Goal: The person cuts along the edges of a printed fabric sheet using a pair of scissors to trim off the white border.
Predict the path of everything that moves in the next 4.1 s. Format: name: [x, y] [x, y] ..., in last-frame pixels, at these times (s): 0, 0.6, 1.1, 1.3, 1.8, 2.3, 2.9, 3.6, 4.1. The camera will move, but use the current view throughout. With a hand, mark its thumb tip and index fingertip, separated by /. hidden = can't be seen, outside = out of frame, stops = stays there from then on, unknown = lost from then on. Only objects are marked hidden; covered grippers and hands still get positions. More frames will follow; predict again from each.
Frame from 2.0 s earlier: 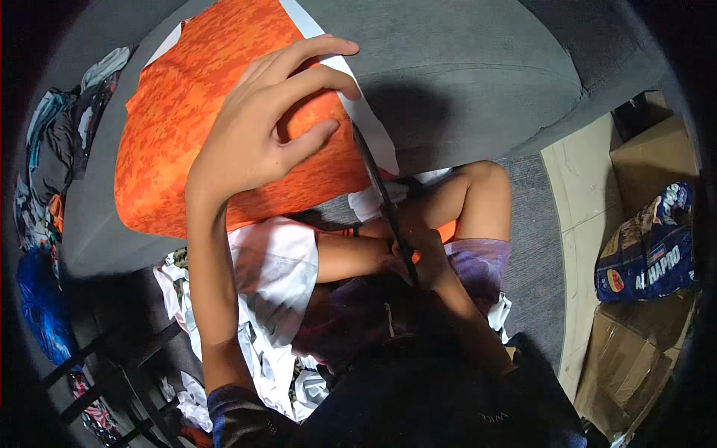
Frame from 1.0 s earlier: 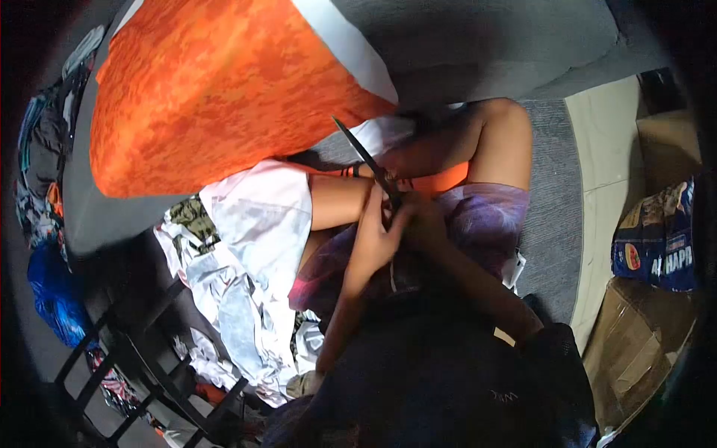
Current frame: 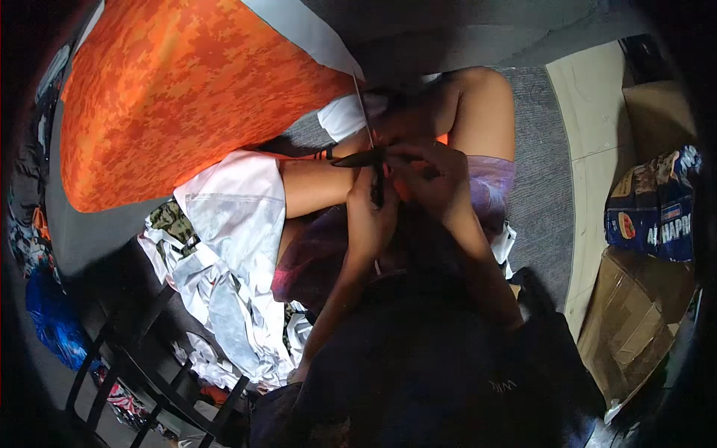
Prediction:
black-handled tailor scissors: [375, 157] [397, 146] [392, 147] [393, 147] [400, 143] [408, 142] [409, 137] [404, 159] [194, 166]
left hand: [387, 188]/[385, 160] [404, 180]/[397, 147] [403, 179]/[390, 142] [404, 174]/[388, 136] [407, 179]/[396, 139] [409, 181]/[398, 142] [411, 183]/[402, 139] [396, 202]/[388, 147] [237, 241]/[185, 145]
right hand: [393, 165]/[390, 148] [408, 158]/[407, 140] [411, 157]/[407, 146] [413, 156]/[408, 146] [414, 154]/[412, 142] [420, 154]/[419, 142] [421, 153]/[421, 141] [453, 180]/[458, 171] [366, 137]/[362, 140]

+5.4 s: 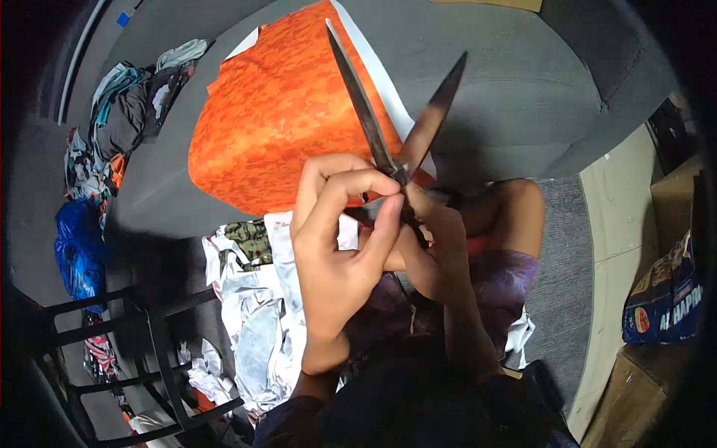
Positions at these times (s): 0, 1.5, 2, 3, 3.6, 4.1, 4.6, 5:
black-handled tailor scissors: [399, 175] [440, 164] [420, 157] [420, 152] [421, 162] [436, 133] [419, 136] [430, 138]
left hand: [391, 207]/[386, 175] [376, 207]/[387, 208] [360, 217]/[372, 220] [395, 151]/[399, 138] [400, 159]/[406, 146] [412, 189]/[426, 183] [403, 205]/[410, 189] [419, 204]/[420, 181]
right hand: [387, 226]/[382, 198] [426, 195]/[412, 162] [411, 196]/[394, 170] [431, 211]/[428, 222] [429, 213]/[432, 226] [429, 190]/[421, 190] [417, 194]/[419, 168] [421, 227]/[422, 201]

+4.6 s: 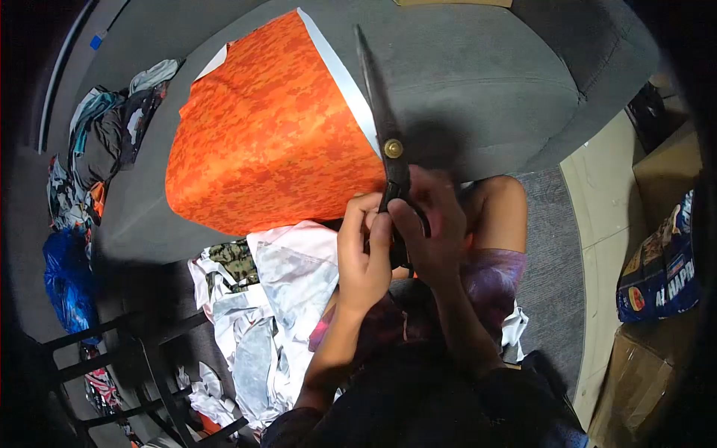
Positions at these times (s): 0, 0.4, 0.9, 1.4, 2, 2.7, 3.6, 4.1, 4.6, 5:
black-handled tailor scissors: [393, 149] [405, 150] [409, 223] [410, 200] [406, 190] [407, 198] [404, 199] [401, 199] [400, 202] [403, 204]
orange printed fabric with white border: [274, 134] [274, 134] [274, 134] [281, 146] [281, 151] [279, 156] [284, 153] stops
left hand: [383, 220]/[388, 203] [399, 218]/[397, 195] [290, 125]/[303, 111] [308, 65]/[321, 56] [308, 65]/[317, 61] [331, 100]/[341, 91] stops
right hand: [396, 209]/[395, 182] [403, 241]/[402, 214] [404, 288]/[403, 253] [391, 263]/[396, 215] [384, 249]/[402, 233] [394, 261]/[406, 256] [393, 258]/[407, 257] [391, 261]/[408, 261] [389, 260]/[406, 260] [392, 267]/[407, 259]

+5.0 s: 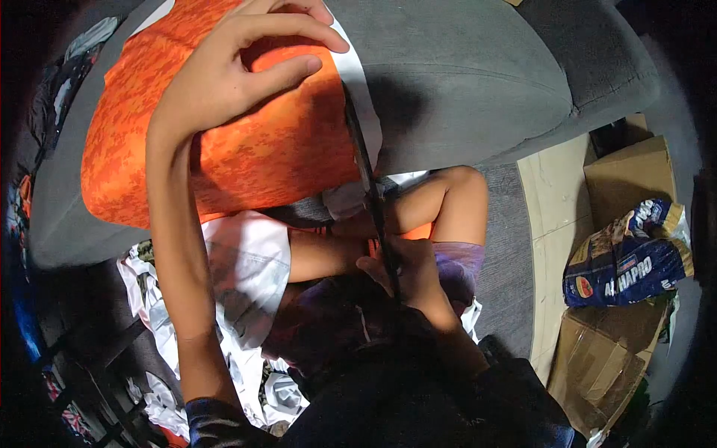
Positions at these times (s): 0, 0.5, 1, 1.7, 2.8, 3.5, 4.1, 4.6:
black-handled tailor scissors: [373, 198] [371, 267] [380, 244] [360, 190] [361, 184] stops
orange printed fabric with white border: [237, 128] [233, 126] [237, 106] [268, 101] [237, 133] [243, 128] hidden hidden
left hand: [314, 66]/[340, 53] [314, 63]/[341, 50] [322, 87]/[355, 76] [351, 77]/[368, 37] [355, 69]/[358, 17] [352, 66]/[358, 18] unknown
right hand: [361, 272]/[378, 262] [370, 324]/[368, 272] [366, 308]/[363, 247] [343, 235]/[351, 189] [337, 227]/[347, 199] [341, 226]/[353, 221] [340, 233]/[356, 224] [341, 234]/[354, 224]

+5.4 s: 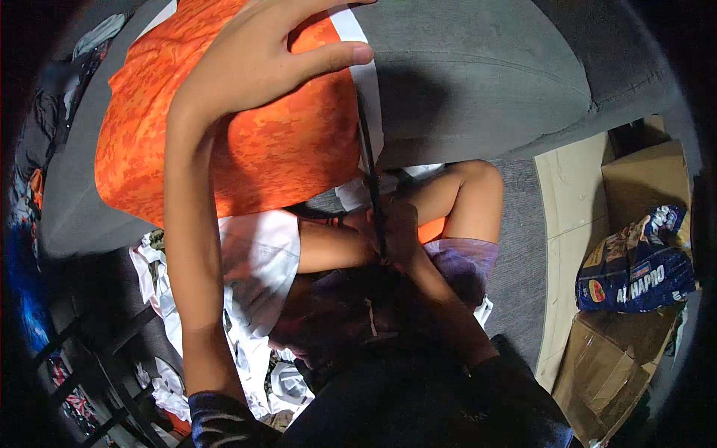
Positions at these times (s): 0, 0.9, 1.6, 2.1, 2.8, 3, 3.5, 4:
left hand: [362, 56]/[372, 2] [346, 52]/[363, 1] [352, 57]/[348, 10] [350, 57]/[352, 4] [352, 55]/[356, 4] unknown
right hand: [356, 226]/[370, 221] [343, 218]/[352, 182] [341, 218]/[351, 201] [338, 216]/[354, 210] [345, 221]/[361, 218] [344, 222]/[360, 215] [347, 221]/[362, 215] [349, 219]/[364, 220]

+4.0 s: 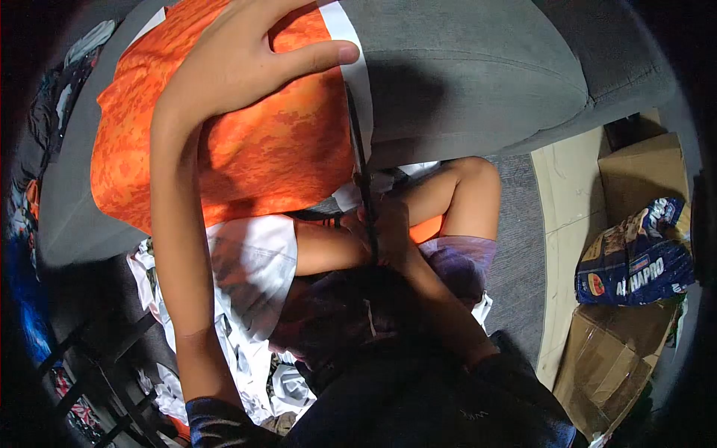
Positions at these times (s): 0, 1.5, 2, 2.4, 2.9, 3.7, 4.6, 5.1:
right hand: [345, 221]/[360, 221] [333, 222]/[339, 182] [335, 223]/[341, 187] [334, 224]/[343, 193] [336, 221]/[347, 206] [344, 226]/[355, 220] [334, 227]/[340, 184] [324, 228]/[337, 192]

